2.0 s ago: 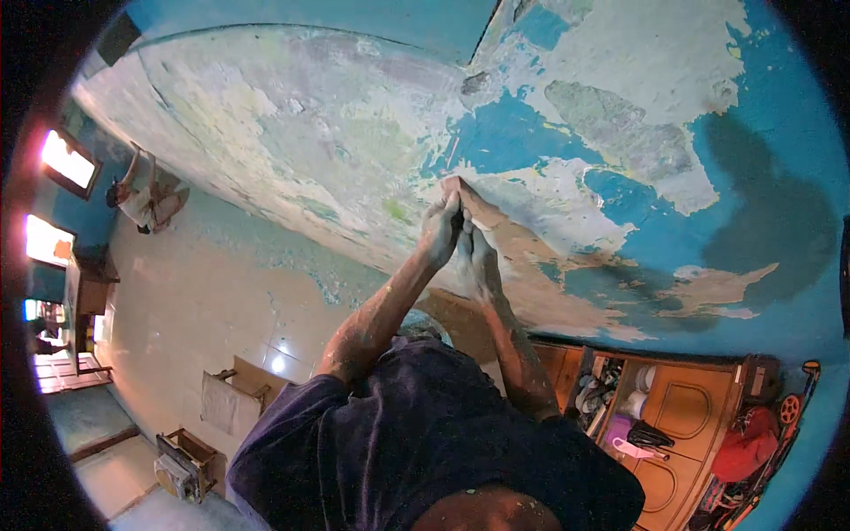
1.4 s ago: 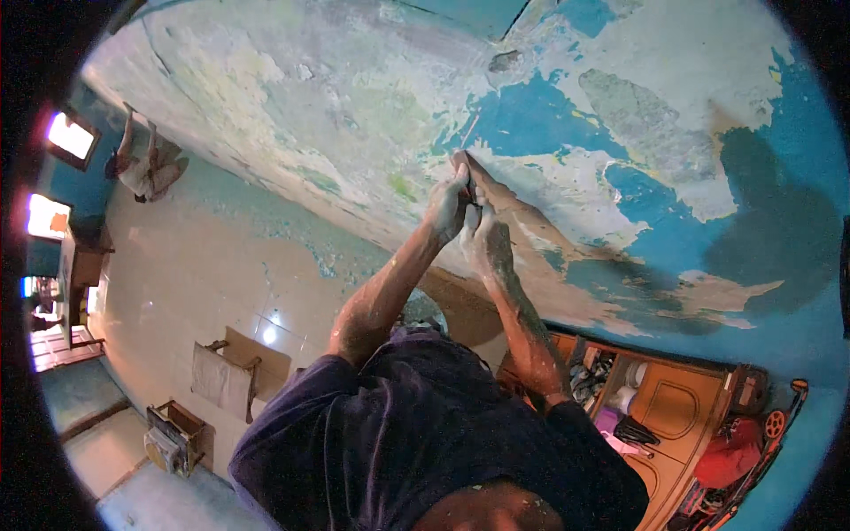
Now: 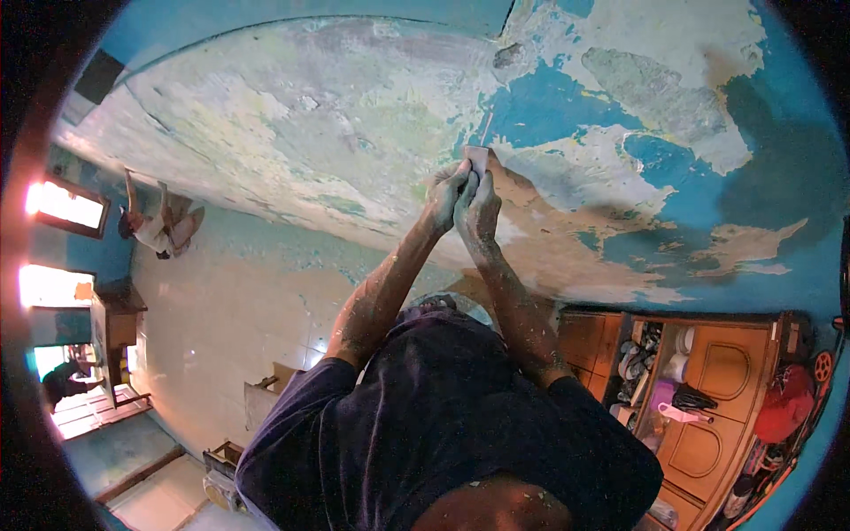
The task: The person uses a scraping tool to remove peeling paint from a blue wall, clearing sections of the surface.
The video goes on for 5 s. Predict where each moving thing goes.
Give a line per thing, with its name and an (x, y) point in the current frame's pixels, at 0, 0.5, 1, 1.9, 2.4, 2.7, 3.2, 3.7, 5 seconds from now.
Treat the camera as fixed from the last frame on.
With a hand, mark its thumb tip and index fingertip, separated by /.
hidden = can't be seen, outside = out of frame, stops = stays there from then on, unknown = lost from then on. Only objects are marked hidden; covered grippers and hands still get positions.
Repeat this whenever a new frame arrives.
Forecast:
metal paint scraper: (475, 163) (478, 166) (476, 157) (472, 160) (461, 151) (463, 152) (464, 148) (462, 147) (491, 150)
left hand: (463, 162)/(473, 173) (467, 162)/(474, 174) (464, 158)/(471, 170) (458, 162)/(465, 178) (451, 144)/(458, 166) (453, 142)/(458, 164) (452, 138)/(457, 159) (451, 138)/(453, 157) (483, 146)/(475, 156)
right hand: (469, 175)/(475, 173) (471, 173)/(476, 172) (466, 172)/(473, 173) (463, 176)/(466, 171) (450, 159)/(460, 145) (454, 155)/(462, 146) (453, 156)/(462, 141) (456, 150)/(456, 140) (480, 155)/(472, 155)

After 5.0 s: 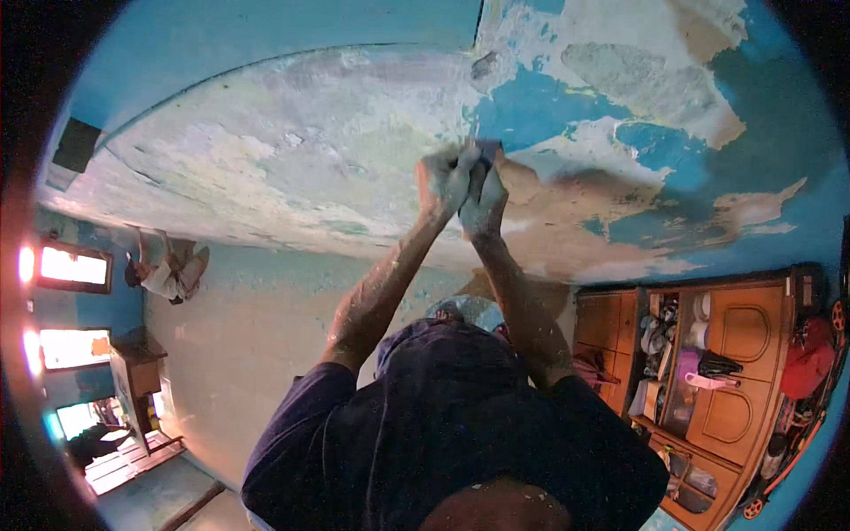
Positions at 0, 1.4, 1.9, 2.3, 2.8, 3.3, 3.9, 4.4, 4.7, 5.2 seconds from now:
metal paint scraper: (483, 155) (477, 181) (479, 182) (477, 175) (477, 182) (478, 186) (473, 190) (468, 189) (470, 192) (480, 198)
left hand: (474, 152)/(468, 163) (471, 179)/(486, 193) (471, 185)/(480, 193) (468, 174)/(476, 187) (469, 179)/(478, 197) (474, 186)/(483, 198) (466, 189)/(479, 201) (463, 186)/(473, 197) (465, 188)/(475, 196) (473, 191)/(482, 195)
right hand: (473, 162)/(465, 162) (472, 199)/(467, 197) (470, 200)/(468, 200) (464, 186)/(468, 183) (468, 205)/(471, 202) (468, 209)/(468, 205) (466, 206)/(466, 201) (468, 211)/(470, 203) (485, 208)/(479, 225) (498, 221)/(487, 211)

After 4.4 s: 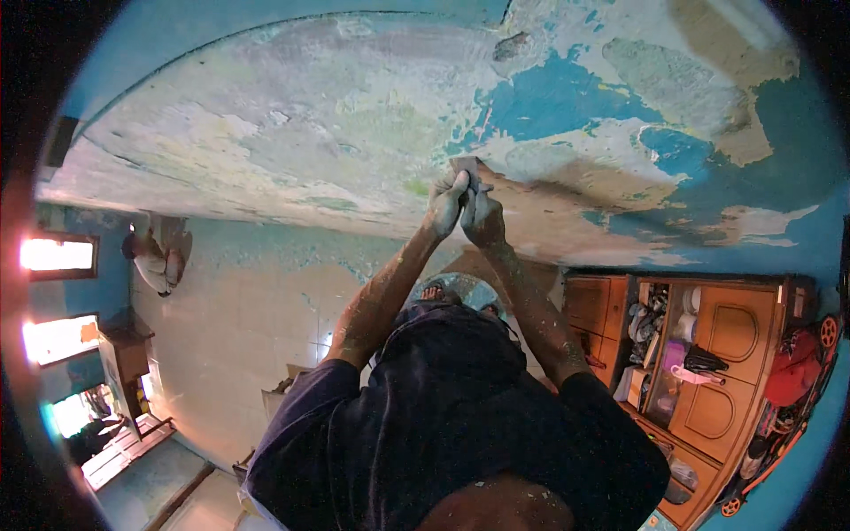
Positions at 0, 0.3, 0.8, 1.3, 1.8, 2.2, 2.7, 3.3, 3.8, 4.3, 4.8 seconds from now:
metal paint scraper: (467, 174) (470, 178) (480, 186) (479, 189) (482, 182) (489, 190) (512, 187) (508, 185) (517, 199) (505, 189) (480, 193)
left hand: (462, 171)/(473, 183) (464, 173)/(474, 182) (473, 178)/(482, 181) (473, 170)/(482, 175) (475, 166)/(488, 178) (479, 171)/(489, 179) (507, 167)/(514, 165) (500, 166)/(514, 176) (514, 176)/(514, 174) (506, 176)/(512, 184) (465, 182)/(476, 188)
right hand: (466, 197)/(468, 188) (485, 195)/(477, 213) (499, 211)/(487, 199) (491, 199)/(496, 198) (489, 199)/(488, 192) (494, 204)/(494, 194) (525, 195)/(515, 199) (518, 192)/(517, 210) (525, 192)/(523, 212) (515, 190)/(515, 214) (478, 201)/(476, 208)

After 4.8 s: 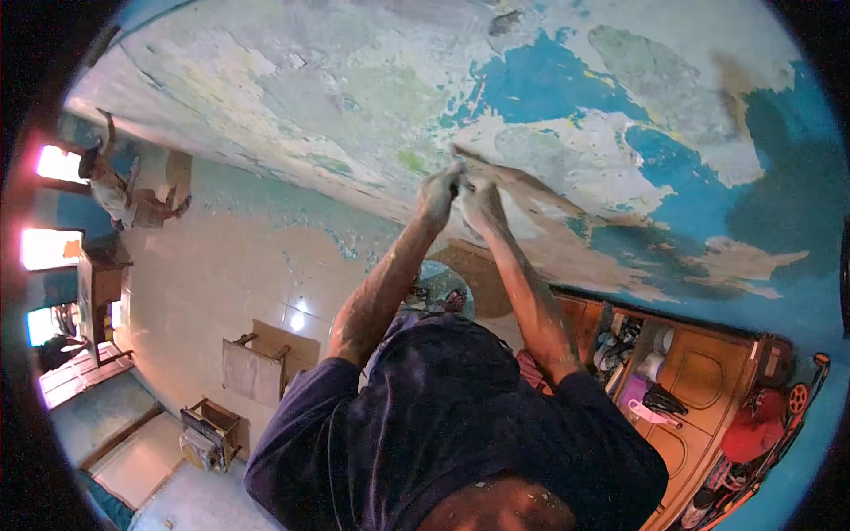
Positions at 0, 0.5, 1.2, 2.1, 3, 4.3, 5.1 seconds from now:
metal paint scraper: (458, 173) (471, 154) (478, 167) (473, 157) (546, 126) (525, 138) (513, 140)
left hand: (445, 159)/(455, 167) (474, 145)/(471, 137) (476, 153)/(478, 157) (470, 143)/(476, 147) (537, 118)/(546, 136) (517, 132)/(525, 148) (509, 130)/(505, 144)
right hand: (454, 179)/(452, 187) (479, 160)/(473, 184) (483, 168)/(478, 190) (485, 160)/(472, 163) (512, 167)/(555, 132) (519, 157)/(510, 159) (514, 150)/(501, 137)

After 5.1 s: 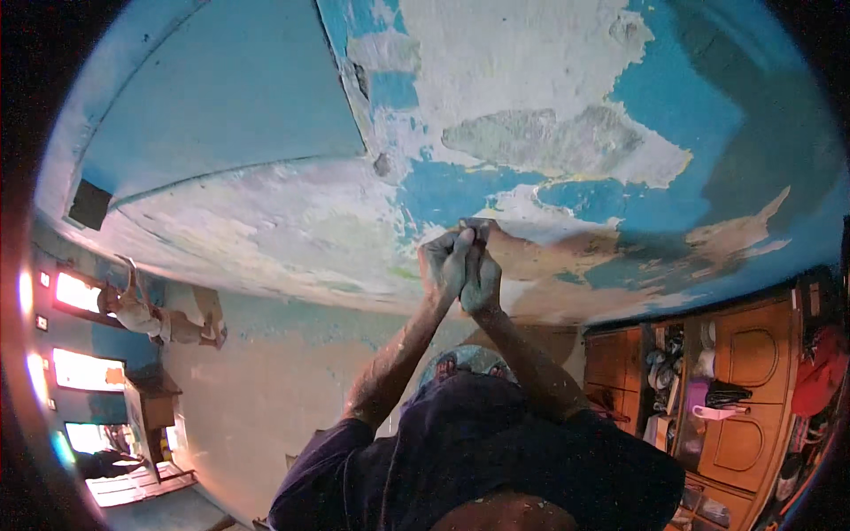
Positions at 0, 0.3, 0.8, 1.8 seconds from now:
metal paint scraper: (475, 234) (474, 233) (480, 233) (492, 227)
left hand: (469, 227)/(472, 238) (467, 223)/(470, 225) (469, 235)/(473, 242) (486, 218)/(490, 240)
right hand: (477, 245)/(464, 235) (475, 236)/(460, 235) (476, 246)/(464, 234) (493, 229)/(482, 216)

